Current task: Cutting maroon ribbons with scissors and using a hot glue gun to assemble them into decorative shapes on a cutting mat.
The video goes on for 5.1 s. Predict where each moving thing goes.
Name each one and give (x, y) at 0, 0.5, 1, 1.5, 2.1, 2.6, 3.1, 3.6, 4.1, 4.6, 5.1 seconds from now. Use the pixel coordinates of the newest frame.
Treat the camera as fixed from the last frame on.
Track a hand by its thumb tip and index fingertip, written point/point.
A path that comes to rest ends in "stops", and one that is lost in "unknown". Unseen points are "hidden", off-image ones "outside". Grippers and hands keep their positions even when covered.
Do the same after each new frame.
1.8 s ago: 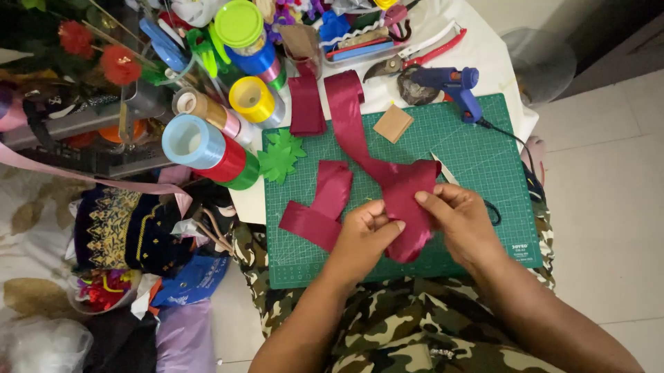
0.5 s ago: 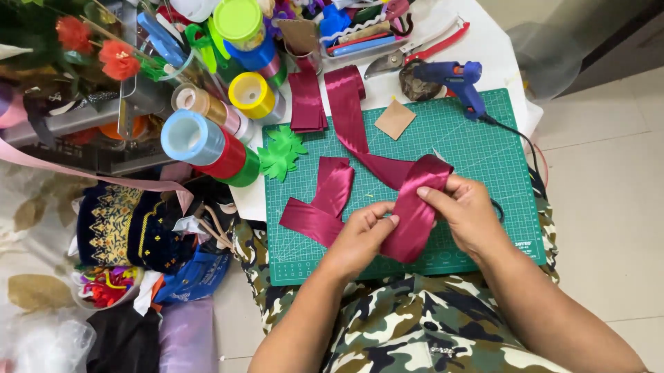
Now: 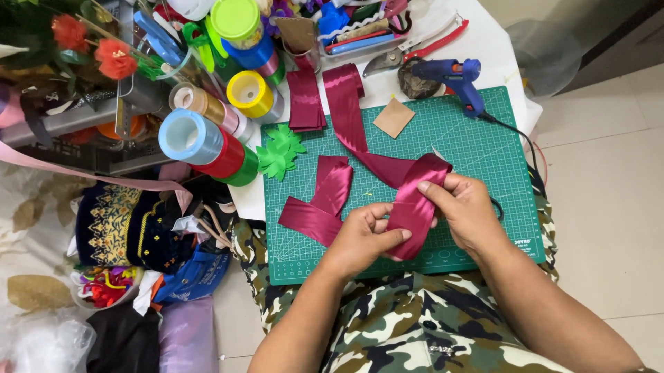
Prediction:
long maroon satin ribbon: (392, 171) (392, 171) (393, 172) (400, 155) (396, 161) stops
black-handled scissors: (496, 208) (496, 208) (496, 208) (496, 208) (496, 208) (496, 208) (475, 205) (431, 273) (431, 265) (423, 260) (422, 261)
left hand: (410, 233)/(414, 212) (411, 234)/(412, 212) (411, 242)/(414, 220) (398, 253)/(403, 237) (411, 243)/(411, 219) (402, 219)/(400, 208) (374, 228)/(373, 212) (363, 224)/(365, 208) (368, 233)/(369, 223) (372, 239)/(373, 225) (376, 240)/(378, 224)
right hand: (419, 185)/(417, 187) (418, 182)/(417, 188) (424, 183)/(425, 181) (421, 185)/(422, 178) (404, 201)/(409, 184) (433, 209)/(437, 195) (491, 235)/(495, 227) (460, 301)/(456, 298) (446, 295)/(431, 284) (433, 290)/(427, 279) (431, 287)/(425, 280)

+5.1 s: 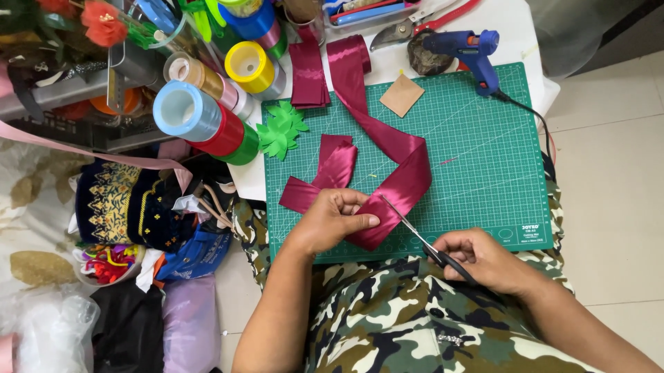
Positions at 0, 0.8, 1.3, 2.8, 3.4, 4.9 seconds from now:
black-handled scissors: (427, 246) (425, 246) (427, 246) (436, 216) (468, 194) (454, 178)
short maroon ribbon strip: (297, 195) (297, 195) (297, 195) (282, 172) (300, 177) (300, 177)
short maroon ribbon strip: hidden hidden hidden (338, 183) (357, 172) (354, 159)
left hand: (380, 224)/(382, 207) (376, 220)/(377, 204) (376, 222)/(377, 206) (327, 162)/(330, 138) (361, 157)/(353, 154) (422, 173)/(402, 163)
right hand: (436, 273)/(429, 265) (429, 268)/(433, 265) (431, 267)/(431, 265) (438, 234)/(443, 240) (450, 218)/(457, 214) (429, 199)/(439, 193)

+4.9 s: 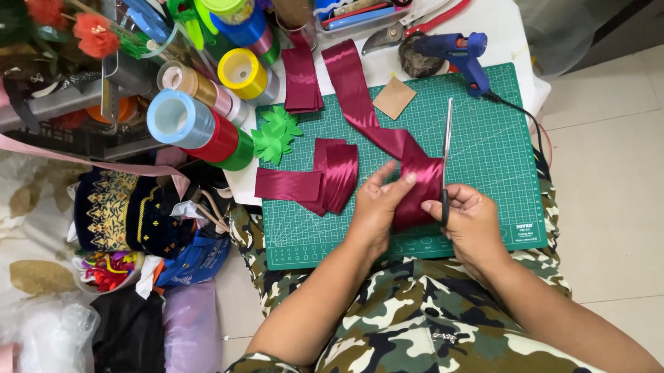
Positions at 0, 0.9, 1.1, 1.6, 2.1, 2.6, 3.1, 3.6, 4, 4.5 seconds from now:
long maroon satin ribbon: (388, 139) (373, 145) stops
black-handled scissors: (445, 181) (430, 183) (430, 180) (427, 182) (428, 185) (423, 190) (416, 202) (418, 197) (424, 192) (427, 190)
left hand: (414, 176)/(395, 166) (402, 173)/(400, 168) (400, 173)/(398, 168) (394, 170)/(392, 165) (396, 171)/(396, 167) (390, 171)/(390, 169) (392, 170)/(385, 162) (388, 167)/(379, 161) stops
right hand: (422, 202)/(431, 196) (414, 208)/(423, 199) (417, 204)/(424, 199) (415, 211)/(422, 201) (414, 213)/(423, 201) (411, 220)/(421, 207) (407, 231)/(414, 218) (407, 227)/(415, 215) (412, 223)/(417, 215) (414, 220)/(417, 214)

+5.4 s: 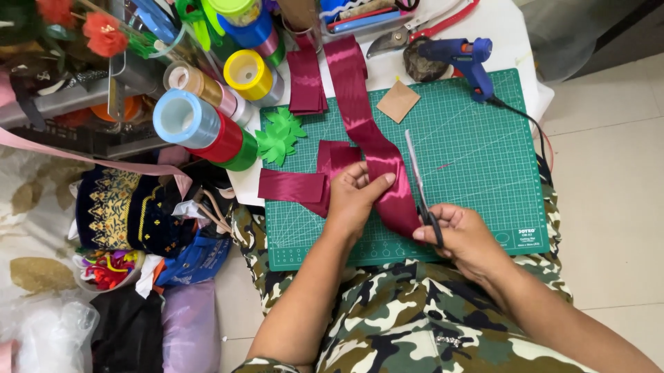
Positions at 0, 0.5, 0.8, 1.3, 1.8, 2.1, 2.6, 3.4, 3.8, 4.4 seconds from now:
long maroon satin ribbon: (376, 145) (371, 151) (371, 157) stops
black-handled scissors: (423, 201) (429, 245) (421, 237) (417, 229) (418, 229) (421, 230) (422, 230) (416, 229) (417, 230) (421, 225)
left hand: (394, 175)/(386, 167) (367, 210)/(364, 187) (376, 225)/(377, 199) (373, 224)/(375, 202) (371, 226)/(372, 205) (365, 224)/(366, 206) (365, 226)/(365, 208) (379, 229)/(379, 205) (376, 230)/(376, 206) (371, 223)/(370, 195)
right hand: (414, 232)/(420, 223) (453, 278)/(427, 263) (440, 265)/(423, 256) (438, 253)/(423, 252) (440, 252)/(427, 251) (435, 249)/(432, 246) (435, 255)/(438, 247) (429, 250)/(425, 245) (428, 254)/(429, 246) (424, 250)/(428, 241)

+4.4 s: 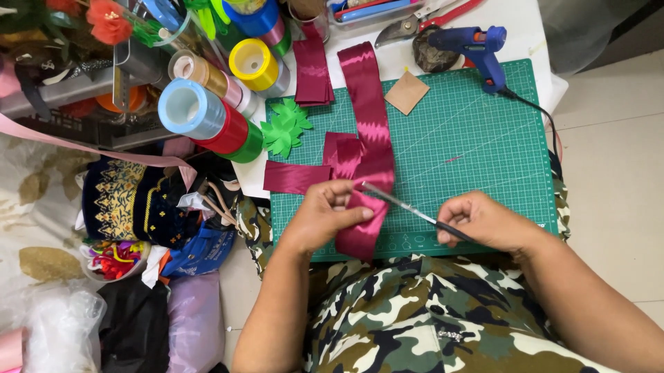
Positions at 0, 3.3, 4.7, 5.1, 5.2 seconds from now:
black-handled scissors: (427, 219) (496, 140) stops
right hand: (432, 244)/(436, 235) outside unknown

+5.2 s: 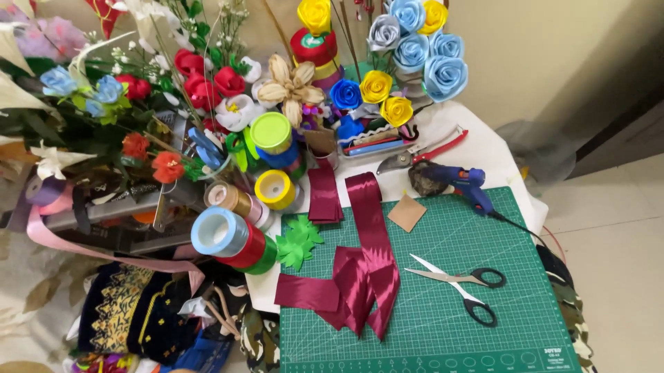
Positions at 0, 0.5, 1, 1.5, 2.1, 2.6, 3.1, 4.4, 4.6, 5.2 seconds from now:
long maroon satin ribbon: (378, 251) (378, 251) (394, 238) (386, 242) (385, 236) (384, 235) (385, 236) (385, 239) (386, 242) (389, 242)
short maroon ribbon strip: (307, 292) (307, 292) (307, 292) (307, 292) (307, 292) (307, 292) (307, 292) (381, 288) (397, 302) (405, 298)
short maroon ribbon strip: (354, 287) (354, 287) (370, 307) (344, 261) (344, 261) (344, 261) (344, 261) (344, 261) (349, 273) (361, 298)

